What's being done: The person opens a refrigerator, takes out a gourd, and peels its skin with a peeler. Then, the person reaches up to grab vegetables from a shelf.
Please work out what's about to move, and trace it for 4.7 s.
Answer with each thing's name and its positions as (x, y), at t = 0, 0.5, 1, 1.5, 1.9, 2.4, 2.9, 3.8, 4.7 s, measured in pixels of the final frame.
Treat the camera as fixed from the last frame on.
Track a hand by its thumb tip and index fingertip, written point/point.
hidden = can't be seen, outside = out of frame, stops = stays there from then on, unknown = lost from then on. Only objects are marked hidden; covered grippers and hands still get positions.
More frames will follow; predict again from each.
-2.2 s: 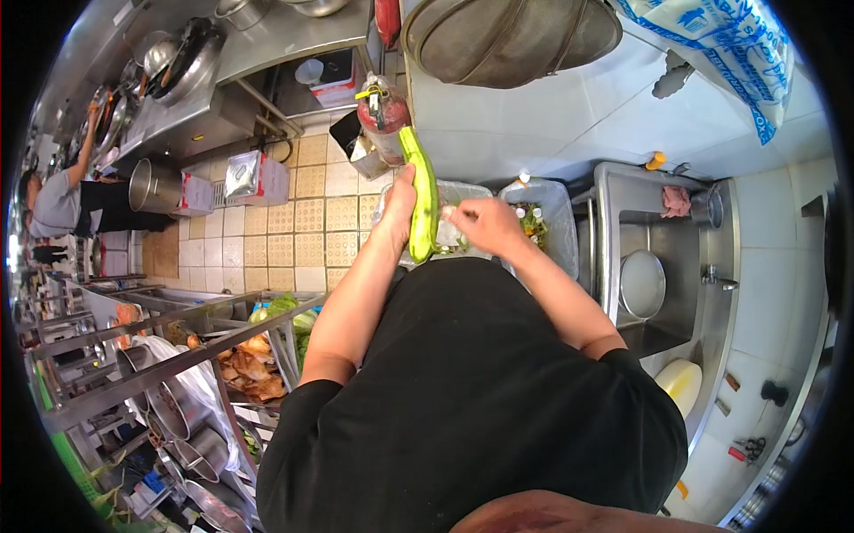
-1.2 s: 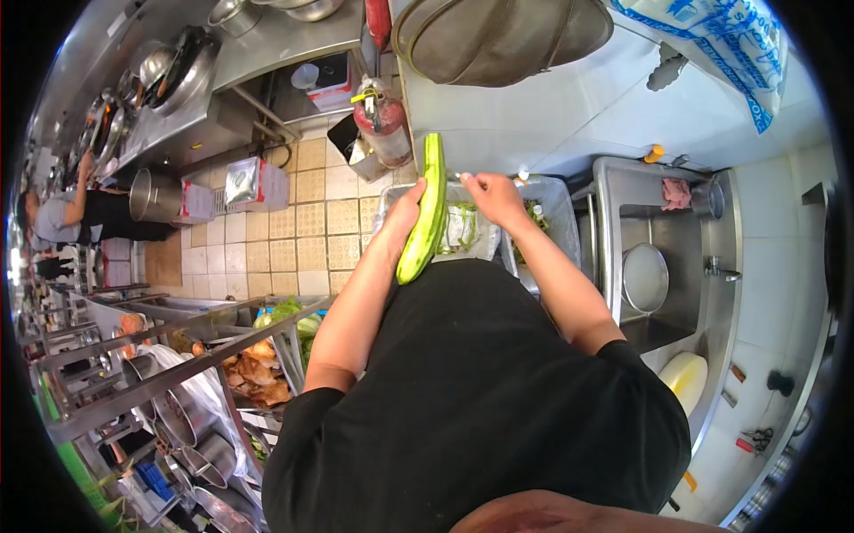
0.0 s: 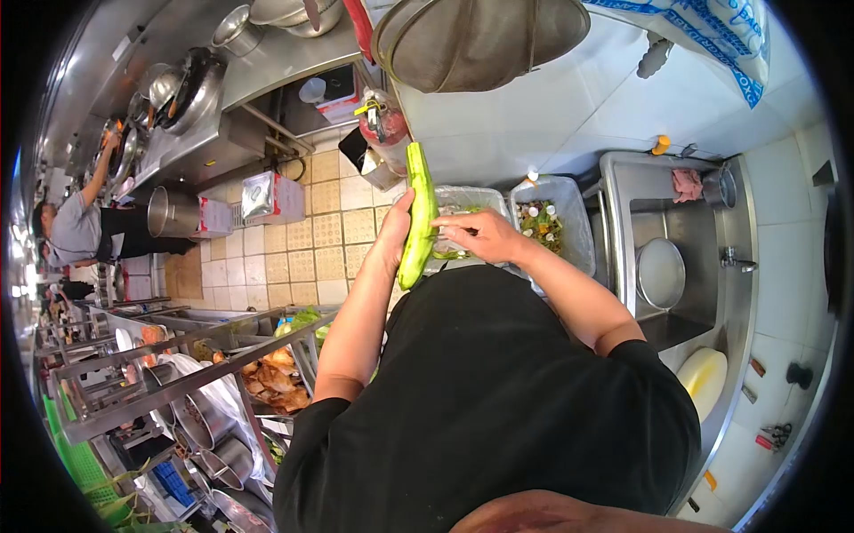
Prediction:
long green gourd: (423, 216) (424, 208) (422, 210) (430, 222) (417, 226) (419, 220) (417, 236) (403, 233) (421, 231)
small metal peeler: (451, 231) (431, 246) (445, 204) (461, 157) (438, 208) (435, 210) (454, 157) (444, 219) (452, 211)
left hand: (408, 185)/(431, 197) (411, 176)/(433, 188) (412, 173)/(434, 183) (419, 181)/(446, 194) (410, 189)/(433, 187) (411, 180)/(434, 179) (414, 199)/(435, 186) (393, 184)/(417, 195) (406, 180)/(424, 191)
right hand: (448, 231)/(437, 222) (436, 242)/(450, 239) (451, 202)/(457, 194) (463, 156)/(476, 167) (447, 196)/(443, 191) (442, 204)/(458, 209) (457, 153)/(470, 164) (442, 219)/(450, 221) (447, 220)/(463, 223)

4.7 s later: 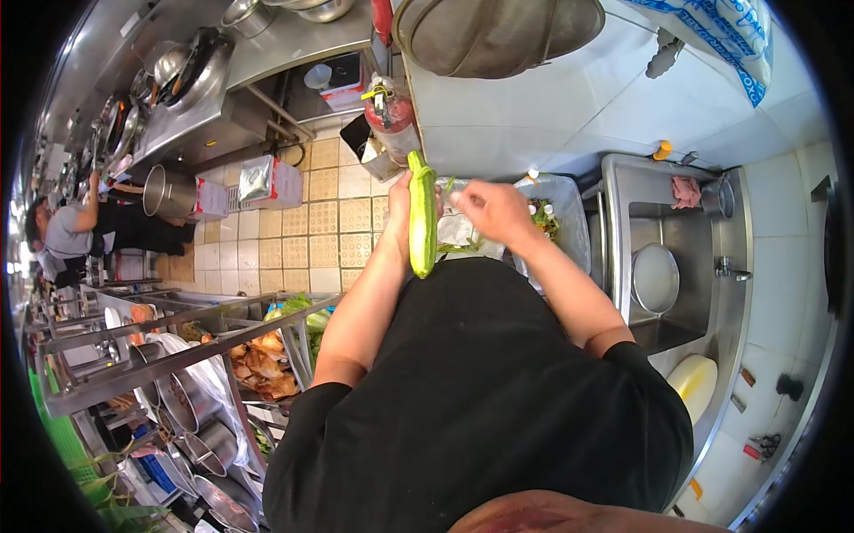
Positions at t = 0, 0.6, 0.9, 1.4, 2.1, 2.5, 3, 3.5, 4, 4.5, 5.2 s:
long green gourd: (423, 216) (428, 211) (426, 201) (433, 205) (424, 213) (415, 205) (424, 204) (404, 232) (397, 218) (407, 205) (418, 214)
small metal peeler: (456, 196) (462, 184) (445, 219) (463, 175) (478, 148) (458, 191) (445, 179) (476, 139) (463, 188) (461, 196) (441, 214)
left hand: (410, 164)/(428, 176) (419, 160)/(439, 171) (418, 154)/(437, 165) (429, 157)/(448, 170) (421, 165)/(441, 180) (413, 154)/(433, 171) (426, 155)/(444, 172) (405, 182)/(427, 195) (399, 167)/(420, 185) (410, 151)/(428, 168) (411, 161)/(434, 172)
right hand: (451, 204)/(466, 208) (465, 180)/(476, 188) (449, 214)/(460, 222) (463, 176)/(475, 188) (482, 151)/(486, 162) (464, 191)/(462, 187) (451, 177)/(466, 188) (480, 140)/(488, 153) (466, 186)/(460, 178) (456, 200)/(447, 180) (439, 223)/(425, 195)

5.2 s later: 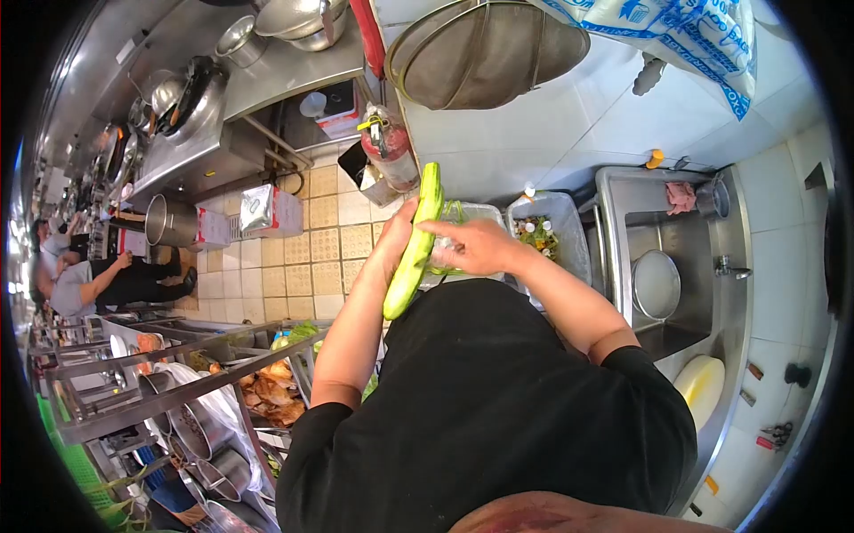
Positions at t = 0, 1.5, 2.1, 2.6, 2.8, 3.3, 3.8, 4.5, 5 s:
long green gourd: (419, 243) (424, 228) (428, 225) (433, 228) (433, 230) (417, 223) (428, 220) (413, 240) (420, 235)
small metal peeler: (442, 244) (451, 235) (469, 206) (459, 207) (481, 161) (459, 240) (442, 215) (441, 226) (447, 213)
left hand: (410, 192)/(432, 201) (415, 182)/(434, 189) (424, 175)/(440, 190) (428, 179)/(447, 192) (433, 181)/(453, 194) (411, 175)/(432, 187) (420, 170)/(441, 181) (410, 193)/(434, 202) (417, 188)/(439, 190)
right hand: (440, 252)/(425, 226) (447, 232)/(463, 237) (466, 205)/(476, 212) (457, 205)/(470, 215) (482, 166)/(491, 180) (460, 245)/(451, 229) (447, 213)/(460, 216) (449, 216)/(437, 195) (456, 207)/(464, 205)

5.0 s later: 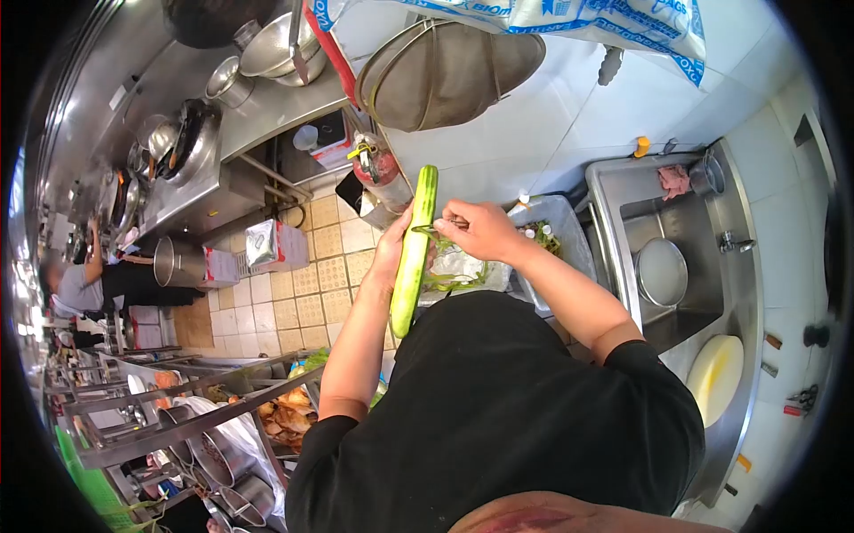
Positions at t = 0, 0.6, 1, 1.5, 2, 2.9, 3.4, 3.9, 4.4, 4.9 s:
long green gourd: (414, 252) (415, 260) (418, 266) (412, 267) (396, 260) (422, 242) (430, 250) (426, 241) (414, 239) (412, 235)
small metal peeler: (435, 228) (434, 219) (446, 211) (444, 217) (474, 220) (441, 283) (449, 228) (437, 259) (468, 194) (445, 244)
left hand: (405, 208)/(426, 207) (409, 217)/(431, 215) (419, 225)/(425, 206) (409, 224)/(427, 212) (391, 216)/(412, 221) (412, 211)/(432, 215) (425, 212)/(444, 221) (419, 202)/(439, 211) (403, 205)/(425, 211) (403, 200)/(424, 207)
right hand: (442, 222)/(450, 219) (440, 215)/(451, 219) (452, 207)/(462, 212) (449, 215)/(460, 220) (469, 214)/(482, 218) (433, 290)/(447, 281) (450, 223)/(463, 231) (437, 257)/(454, 260) (459, 189)/(458, 187) (443, 244)/(454, 246)

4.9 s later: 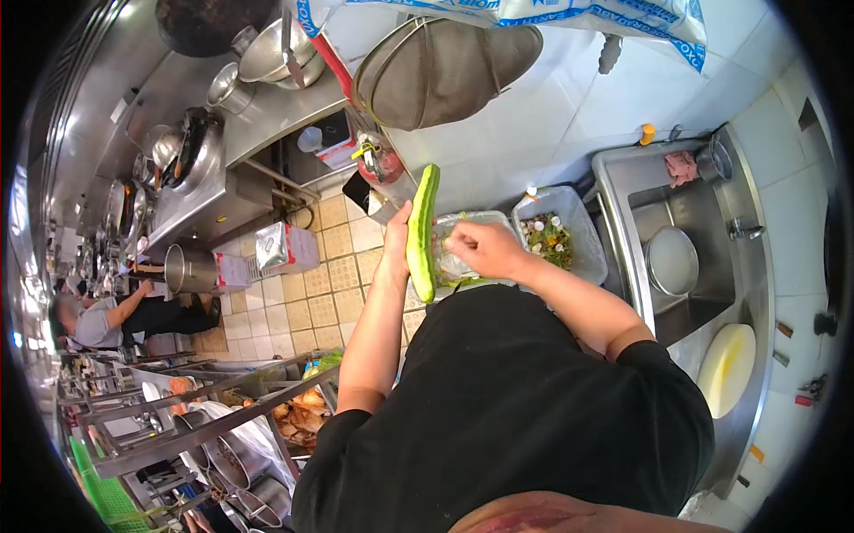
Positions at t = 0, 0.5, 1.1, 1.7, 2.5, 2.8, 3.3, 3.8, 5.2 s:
long green gourd: (419, 233) (425, 241) (407, 254) (409, 247) (413, 234) (415, 237) (394, 260) (414, 238) (433, 242)
small metal peeler: (451, 241) (440, 209) (442, 217) (445, 246) (444, 199) (443, 174) (464, 186) (481, 225) (452, 244)
left hand: (408, 198)/(429, 205) (415, 209)/(434, 216) (398, 224)/(421, 228) (398, 215)/(419, 222) (400, 201)/(423, 209) (406, 205)/(426, 201) (385, 221)/(407, 222) (399, 215)/(420, 218) (420, 207)/(441, 214)
right hand: (450, 242)/(460, 243) (442, 210)/(456, 218) (447, 213)/(441, 204) (444, 250)/(435, 227) (440, 198)/(453, 203) (447, 174)/(462, 183) (465, 183)/(475, 194) (472, 222)/(481, 223) (449, 245)/(462, 248)

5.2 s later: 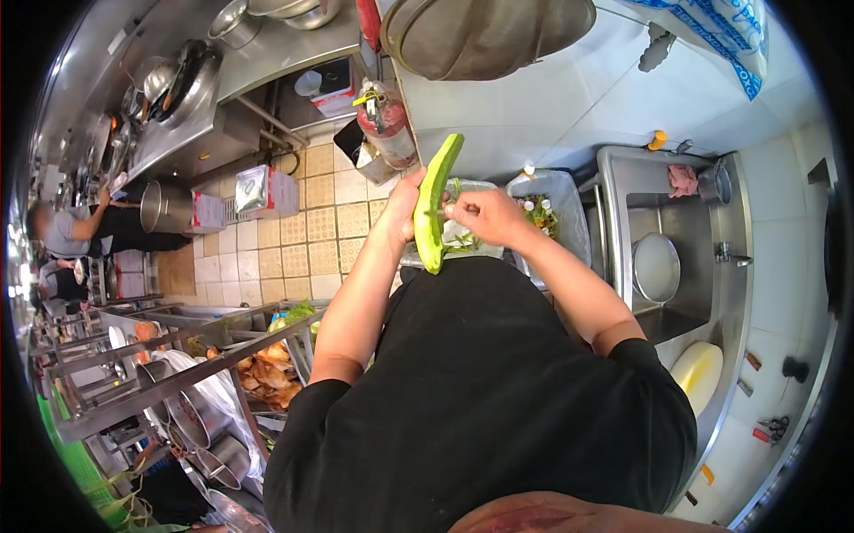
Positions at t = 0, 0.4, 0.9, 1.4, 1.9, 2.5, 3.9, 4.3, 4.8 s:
long green gourd: (430, 203) (424, 200) (425, 195) (431, 209) (416, 208) (413, 200) (359, 291) (348, 372) (331, 512)
small metal peeler: (452, 208) (448, 215) (439, 238) (470, 153) (446, 211) (446, 236) (449, 225) hidden (309, 520)
left hand: (421, 165)/(443, 175) (413, 161)/(435, 172) (414, 159)/(437, 173) (424, 169)/(446, 183) (405, 169)/(428, 179) (384, 166)/(406, 170) (320, 278)/(348, 266) (318, 372)/(335, 355) (335, 517)/(301, 506)
right hand: (450, 209)/(462, 214) (449, 209)/(439, 197) (445, 229)/(456, 226) (471, 152)/(482, 163) (446, 212)/(435, 196) (426, 245)/(429, 241) (429, 210)/(428, 216) unknown

